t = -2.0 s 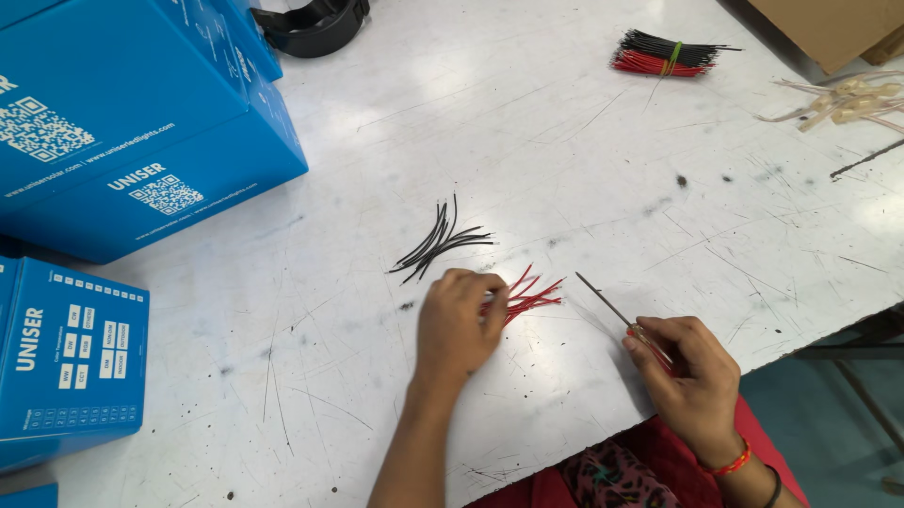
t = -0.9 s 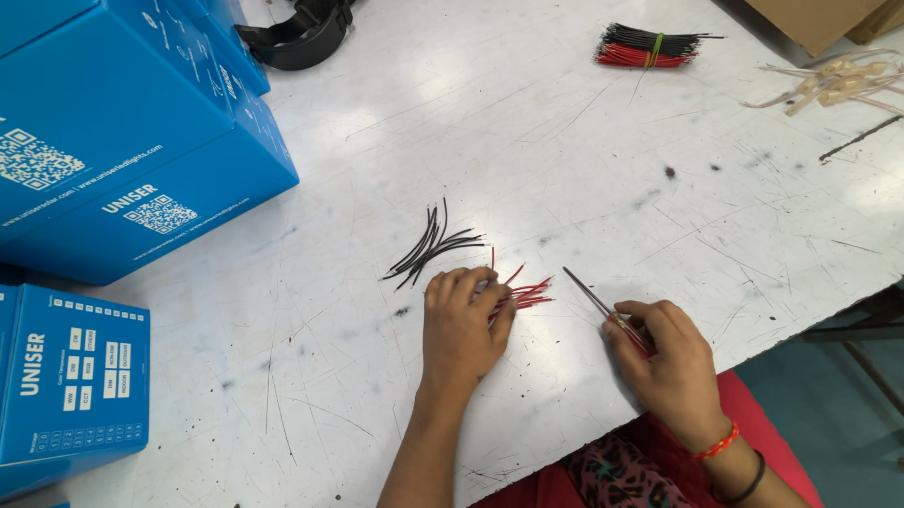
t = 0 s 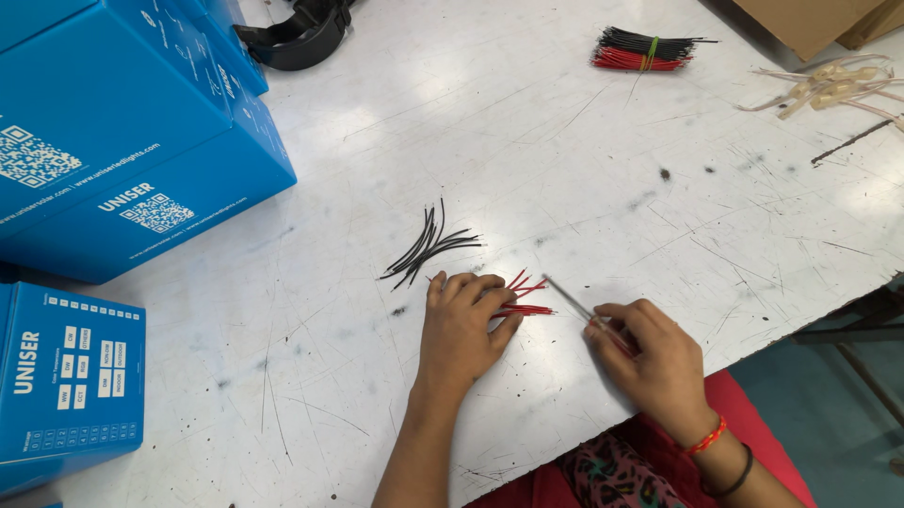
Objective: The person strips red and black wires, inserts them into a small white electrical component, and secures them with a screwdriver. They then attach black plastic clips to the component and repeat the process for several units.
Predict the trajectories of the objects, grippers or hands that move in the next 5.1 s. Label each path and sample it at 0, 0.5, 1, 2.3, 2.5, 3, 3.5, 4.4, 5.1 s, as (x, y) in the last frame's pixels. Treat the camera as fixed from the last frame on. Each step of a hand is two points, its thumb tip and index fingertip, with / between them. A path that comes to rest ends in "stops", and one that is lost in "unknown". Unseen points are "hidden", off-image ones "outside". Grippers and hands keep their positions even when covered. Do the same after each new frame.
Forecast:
red-handled screwdriver: (595, 319) (595, 311) (586, 321) (778, 212) (733, 229) (628, 269) (756, 234) (852, 299) (715, 316)
white LED driver with lead: hidden hidden hidden (685, 176) (687, 172) (599, 299) (604, 313) stops
bunch of loose red wires: (501, 301) (501, 301) (501, 301) (501, 301) (501, 301) (501, 301) (501, 301) (473, 308) (472, 303)
left hand: (516, 319)/(508, 299) (512, 316)/(505, 304) (514, 319)/(508, 306) (491, 286)/(482, 274) (502, 284)/(494, 275) (512, 299)/(502, 287) (566, 301)/(548, 261) (478, 309)/(465, 298) (484, 305)/(479, 300)
right hand: (590, 332)/(601, 314) (591, 325)/(600, 306) (582, 331)/(593, 315) (748, 229)/(762, 224) (676, 187)/(705, 163) (632, 292)/(607, 260) (754, 258)/(742, 240) (847, 307)/(875, 277) (744, 317)/(766, 275)

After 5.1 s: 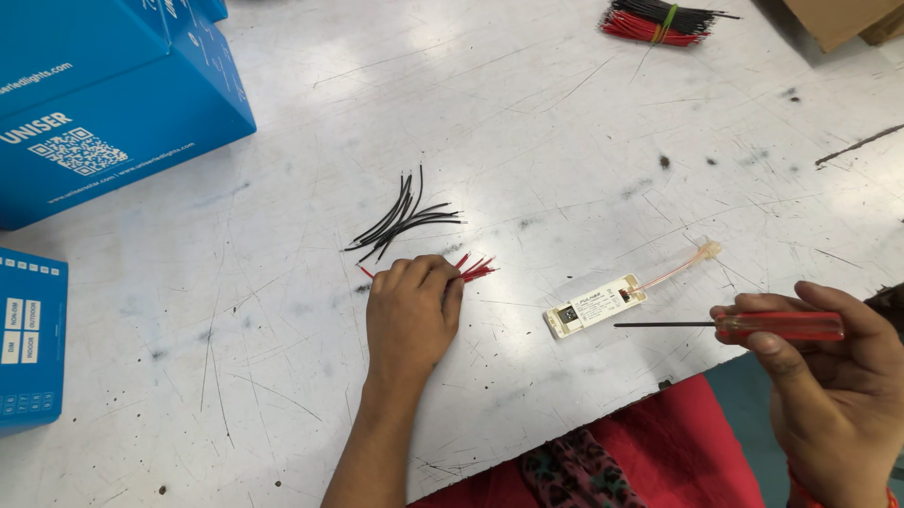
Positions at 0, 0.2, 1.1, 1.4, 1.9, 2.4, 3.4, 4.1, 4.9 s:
red-handled screwdriver: (727, 325) (715, 318) (688, 279) (687, 282) (692, 277) (702, 271) (645, 282) (631, 279) (630, 277)
short red wire: hidden hidden (520, 312) (521, 312) (520, 304) (531, 279) (531, 288) stops
bunch of loose red wires: (445, 277) (444, 276) (425, 278) stops
left hand: (458, 280)/(452, 275) (461, 270)/(457, 263) (530, 318)/(520, 316) (530, 317)/(519, 317) (527, 313)/(518, 314) (532, 301)/(523, 300) (535, 308)/(525, 308) stops
right hand: (763, 331)/(800, 285) (747, 328)/(797, 277) (714, 285)/(770, 245) (712, 290)/(766, 249) (718, 278)/(777, 241) (729, 275)/(785, 238) (667, 296)/(707, 241) (645, 296)/(677, 234) (642, 293)/(676, 231)

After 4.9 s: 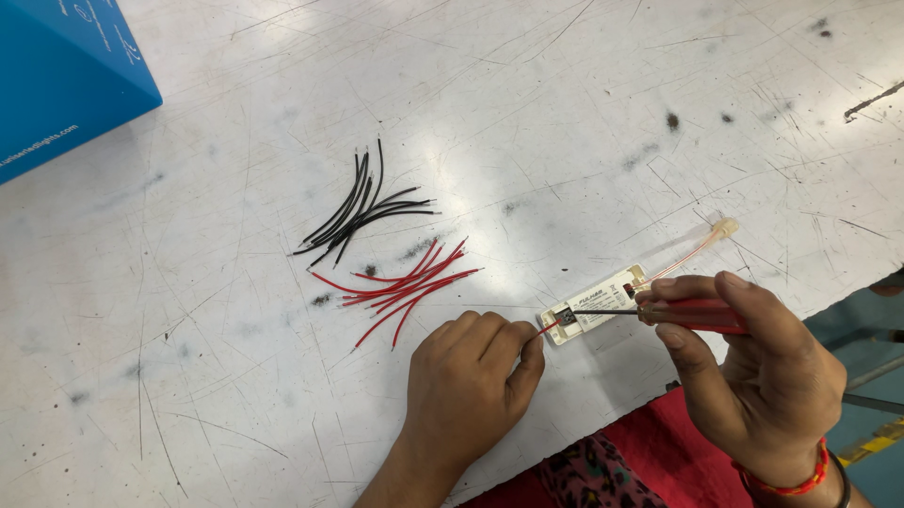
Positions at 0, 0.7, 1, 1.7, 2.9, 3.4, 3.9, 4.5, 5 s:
red-handled screwdriver: (655, 313) (639, 320) (637, 322) (632, 327) (697, 354) (662, 343) (645, 345) stops
short red wire: (534, 336) (530, 339) (539, 333) hidden (509, 342) stops
short black wire: hidden hidden hidden hidden (511, 310) (523, 340) (539, 340) (547, 355) (556, 350)
left hand: (538, 338)/(525, 341) (536, 342)/(523, 343) (543, 339)/(529, 340) (554, 333)/(542, 334) (483, 323)/(493, 298) (516, 341)/(509, 333) (508, 358)/(528, 329) (537, 375)/(542, 351) (558, 360)/(552, 344)
right hand: (668, 328)/(720, 264) (648, 333)/(693, 274) (644, 331)/(685, 275) (630, 332)/(670, 287) (718, 359)/(784, 306) (671, 346)/(732, 298) (645, 348)/(683, 308) stops

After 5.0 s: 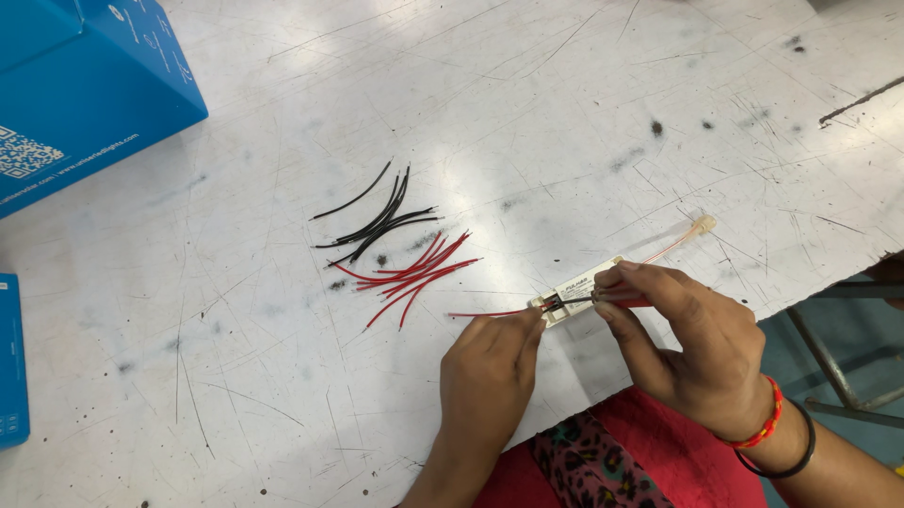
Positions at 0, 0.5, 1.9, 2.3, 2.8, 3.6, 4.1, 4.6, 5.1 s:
red-handled screwdriver: (607, 295) (603, 296) (538, 142) (679, 28) (644, 66) (635, 81) (566, 128) (624, 91) (686, 40)
left hand: (539, 325)/(533, 310) (546, 321)/(538, 308) (564, 163)/(568, 166) (679, 29)/(654, 42) (648, 66)/(635, 68) (638, 84)/(626, 85) (580, 114)/(570, 116) (622, 95)/(611, 96) (686, 46)/(664, 63)
right hand: (603, 302)/(625, 257) (600, 298)/(623, 253) outside outside outside outside outside outside outside

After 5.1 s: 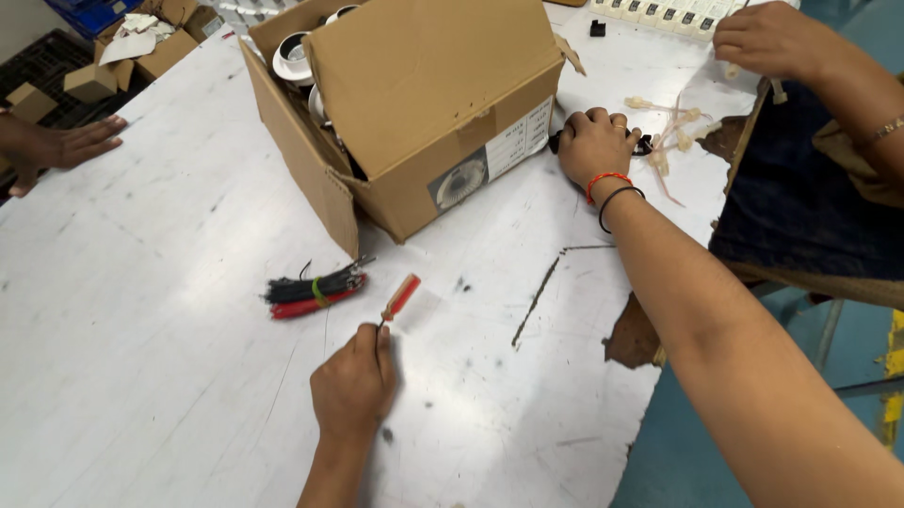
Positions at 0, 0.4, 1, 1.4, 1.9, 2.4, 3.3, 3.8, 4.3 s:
red-handled screwdriver: (383, 322) (367, 318) (363, 317) (364, 316) (360, 323) (366, 360) (366, 322) (269, 471) outside
pile of black plastic clips: (596, 143) (539, 231) (478, 321) (478, 321) (478, 321) (478, 321) (478, 321) (443, 347) (388, 417)
left hand: (384, 330)/(377, 347) (369, 331)/(363, 349) (365, 325)/(359, 346) (366, 326)/(360, 346) (365, 329)/(359, 344) (369, 349)/(362, 354) (366, 332)/(362, 346) outside outside
right hand: (564, 123)/(566, 121) (505, 229)/(508, 219) (524, 182)/(554, 144) (517, 165)/(541, 143) (590, 102)/(586, 88) (551, 25)/outside (542, 135)/(537, 123) (422, 369)/(418, 325) outside

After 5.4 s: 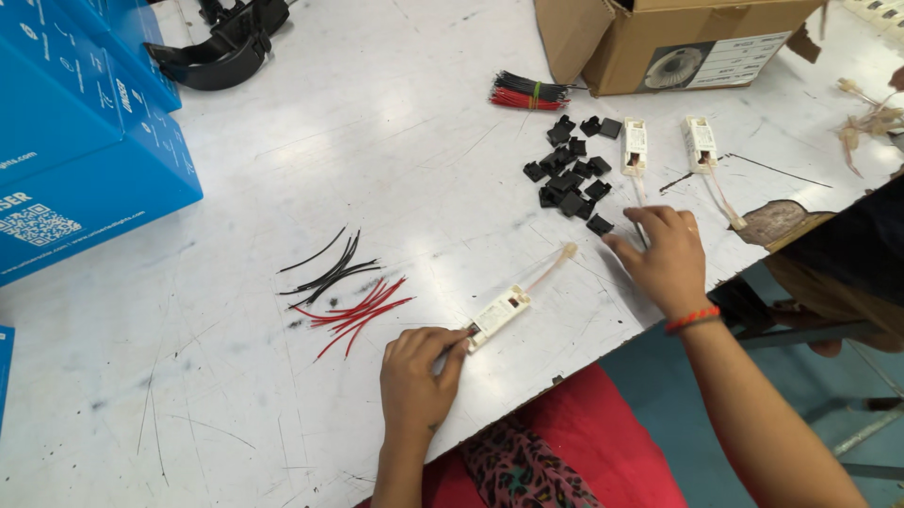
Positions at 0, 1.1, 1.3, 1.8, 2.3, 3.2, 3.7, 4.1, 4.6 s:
white LED driver with lead: (494, 317) (501, 335) (500, 337) (480, 299) (495, 294) (497, 297) (503, 296) (502, 297) (509, 305)
short red wire: (455, 339) hidden hidden hidden hidden (466, 319) stops
black plastic clip: (599, 224) (497, 274) (498, 243) (502, 236) (471, 304) (530, 325) (473, 310) stops
left hand: (464, 346)/(461, 337) (461, 338)/(455, 338) (459, 336)/(452, 337) (445, 322)/(442, 321) (458, 324)/(455, 321) stops
right hand: (610, 239)/(628, 216) (507, 274)/(495, 264) (524, 252)/(522, 234) (506, 251)/(492, 227) (483, 323)/(480, 301) (543, 344)/(523, 321) (491, 329)/(474, 305) stops

